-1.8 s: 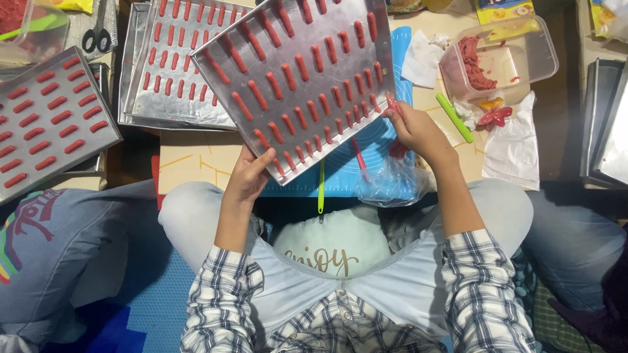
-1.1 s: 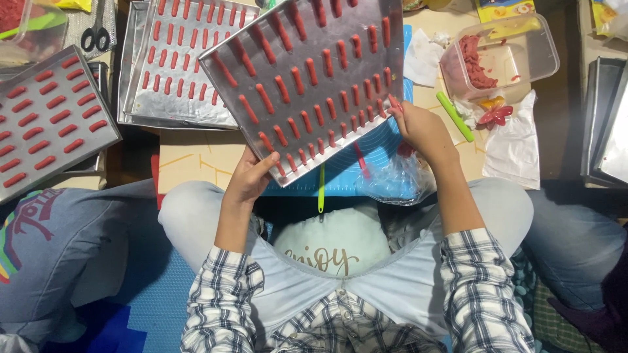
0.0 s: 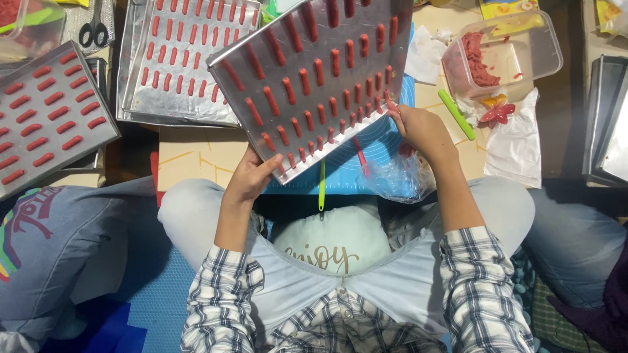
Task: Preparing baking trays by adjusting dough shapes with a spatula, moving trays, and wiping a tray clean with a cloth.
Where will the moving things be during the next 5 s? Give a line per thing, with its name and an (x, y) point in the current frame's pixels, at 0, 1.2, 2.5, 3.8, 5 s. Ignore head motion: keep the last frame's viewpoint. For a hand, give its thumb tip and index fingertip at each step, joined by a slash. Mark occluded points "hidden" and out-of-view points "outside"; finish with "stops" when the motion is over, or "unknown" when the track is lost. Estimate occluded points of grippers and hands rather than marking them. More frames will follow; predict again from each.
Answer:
metal baking tray with red dough strips: (315, 80) (296, 75) (309, 68) (289, 69) (359, 93)
red silicone spatula: (360, 155) (360, 155) (360, 155) (371, 151) (412, 97)
clear piping bag of red dough: (406, 155) (412, 167) (427, 155) stops
small lime green plastic tool: (456, 115) (456, 115) (450, 104) (445, 123) hidden
left hand: (279, 159)/(273, 131) (267, 146)/(260, 121) (300, 175)/(308, 148) (304, 176)/(303, 165) (333, 196)/(334, 193)
right hand: (391, 111)/(402, 122) (392, 123)/(403, 137) (456, 117)/(460, 104) (371, 163)/(375, 138) (428, 135)/(420, 119)

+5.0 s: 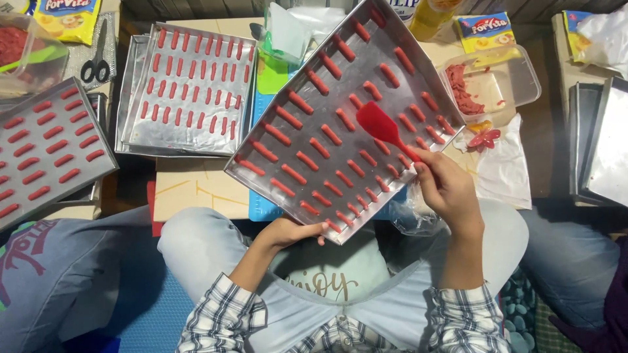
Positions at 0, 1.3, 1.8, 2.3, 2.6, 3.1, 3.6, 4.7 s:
red silicone spatula: (397, 140) (396, 142) (403, 144) (405, 131) (407, 130) (428, 128) (430, 127) (455, 134)
left hand: (326, 225)/(327, 221) (329, 228)/(337, 214) (326, 226)/(334, 212) (327, 229)/(336, 215) (327, 230)/(335, 218) (325, 229)/(334, 218) (325, 230)/(334, 219) (312, 224)/(318, 214)
right hand: (417, 164)/(408, 149) (413, 162)/(407, 143) (420, 162)/(414, 146) (421, 157)/(417, 139) (425, 156)/(417, 136) (439, 153)/(437, 133) (443, 152)/(440, 131) (468, 155)/(470, 141)

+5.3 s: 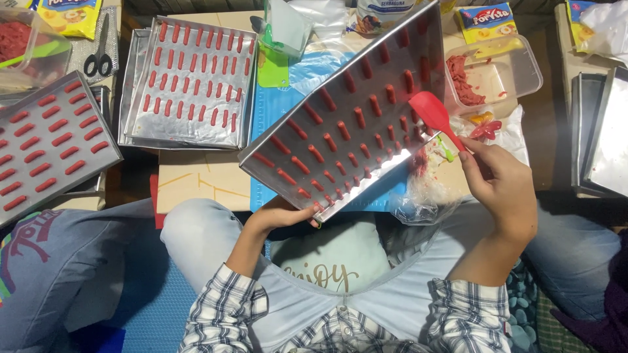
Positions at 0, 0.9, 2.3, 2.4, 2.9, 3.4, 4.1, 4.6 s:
metal baking tray with red dough strips: (351, 120) (346, 116) (316, 102) (320, 103) (324, 102) (320, 101) (316, 97) (323, 100)
red silicone spatula: (448, 132) (416, 142) (405, 150) (405, 149) (400, 152) (391, 158) (379, 162) (397, 153)
left hand: (313, 212)/(315, 203) (313, 211)/(316, 203) (306, 200)/(310, 193) (307, 203)/(311, 194) (309, 201)/(311, 201) (306, 197)/(308, 191) (308, 194)/(310, 187) (309, 195)/(309, 195)
right hand: (465, 155)/(465, 139) (435, 164)/(430, 146) (426, 172)/(423, 154) (425, 170)/(421, 153) (422, 174)/(416, 156) (408, 173)/(402, 163) (398, 178)/(390, 168) (415, 171)/(408, 158)

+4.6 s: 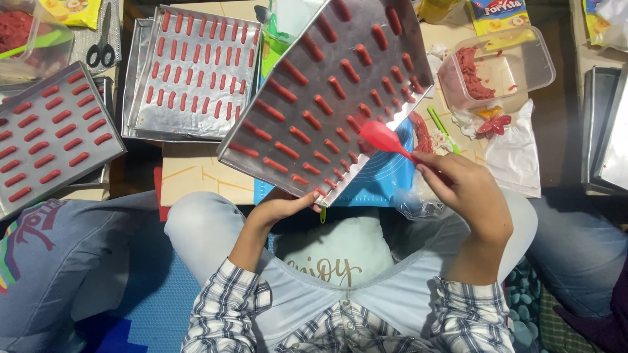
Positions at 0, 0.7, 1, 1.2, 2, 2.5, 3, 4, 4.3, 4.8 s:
metal baking tray with red dough strips: (329, 97) (335, 101) (337, 102) (336, 101) (342, 107) (339, 104) (343, 106) (348, 109) (338, 101) (310, 96)
red silicone spatula: (403, 152) (426, 144) (431, 141) (439, 139) (444, 136) (448, 134) (441, 137) (459, 125) (470, 120) (498, 134)
left hand: (313, 193)/(313, 193) (314, 198)/(315, 196) (312, 200)/(315, 192) (312, 200)/(315, 198) (314, 202)/(315, 195) (310, 199)/(312, 199) (314, 200)/(315, 194) (314, 203)/(318, 197) (312, 201)/(317, 197) (305, 191)/(308, 177)
right hand: (421, 170)/(414, 157) (447, 165)/(444, 147) (451, 162)/(450, 146) (457, 159)/(456, 143) (461, 158)/(462, 142) (468, 155)/(466, 140) (461, 160)/(460, 143) (472, 148)/(474, 132) (482, 148)/(484, 128) (516, 180)/(502, 168)

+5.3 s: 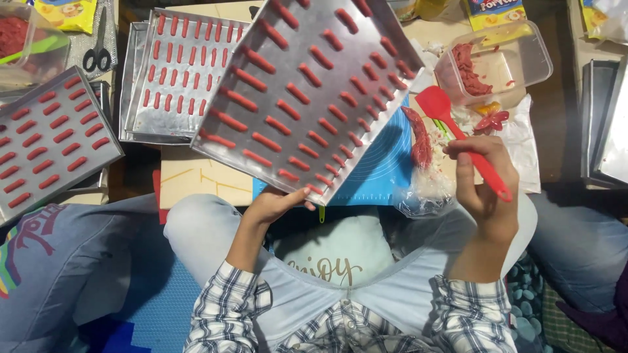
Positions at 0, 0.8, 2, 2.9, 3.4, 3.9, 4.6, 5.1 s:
metal baking tray with red dough strips: (308, 93) (319, 94) stops
red silicone spatula: (463, 140) (460, 132) (456, 135) (446, 140) (447, 140) (446, 149) (443, 150) (441, 158)
left hand: (305, 194)/(309, 178) (310, 198)/(313, 192) (309, 197)/(312, 185) (307, 196)/(310, 186) (307, 197)/(312, 195) (308, 196)/(310, 190) (307, 195)/(311, 186) (307, 196)/(311, 183)
right hand: (461, 157)/(459, 144) (458, 151)/(456, 138) (454, 154)/(453, 139) (446, 162)/(437, 145) (446, 159)/(443, 143) (445, 164)/(444, 148) (443, 165)/(441, 149) (439, 171)/(437, 156)

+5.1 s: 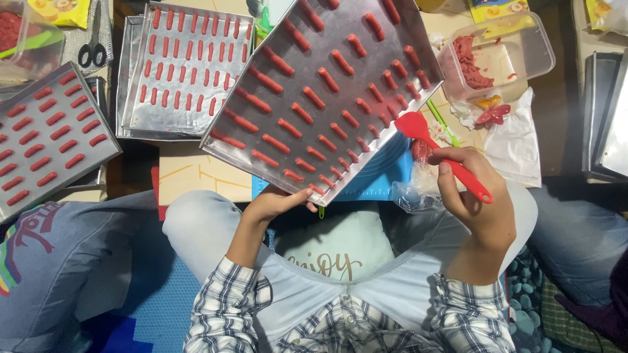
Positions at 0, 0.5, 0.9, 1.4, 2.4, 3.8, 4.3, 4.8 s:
metal baking tray with red dough strips: (322, 94) (321, 93) (323, 95) (317, 92) (316, 91) (312, 89) (307, 84) (315, 85)
red silicone spatula: (443, 156) (441, 157) (440, 153) (454, 161) (430, 166) (398, 184) (392, 190) (388, 184)
left hand: (307, 195)/(311, 181) (307, 194)/(310, 179) (306, 194)/(311, 177) (307, 194)/(311, 176) (305, 192)/(310, 178) (304, 185)/(309, 167) stops
right hand: (441, 169)/(439, 154) (439, 171)/(438, 157) (442, 163)/(432, 151) (455, 174)/(449, 161) (431, 173)/(421, 164) (396, 191)/(390, 184) (390, 196)/(385, 189) (387, 192)/(383, 184)

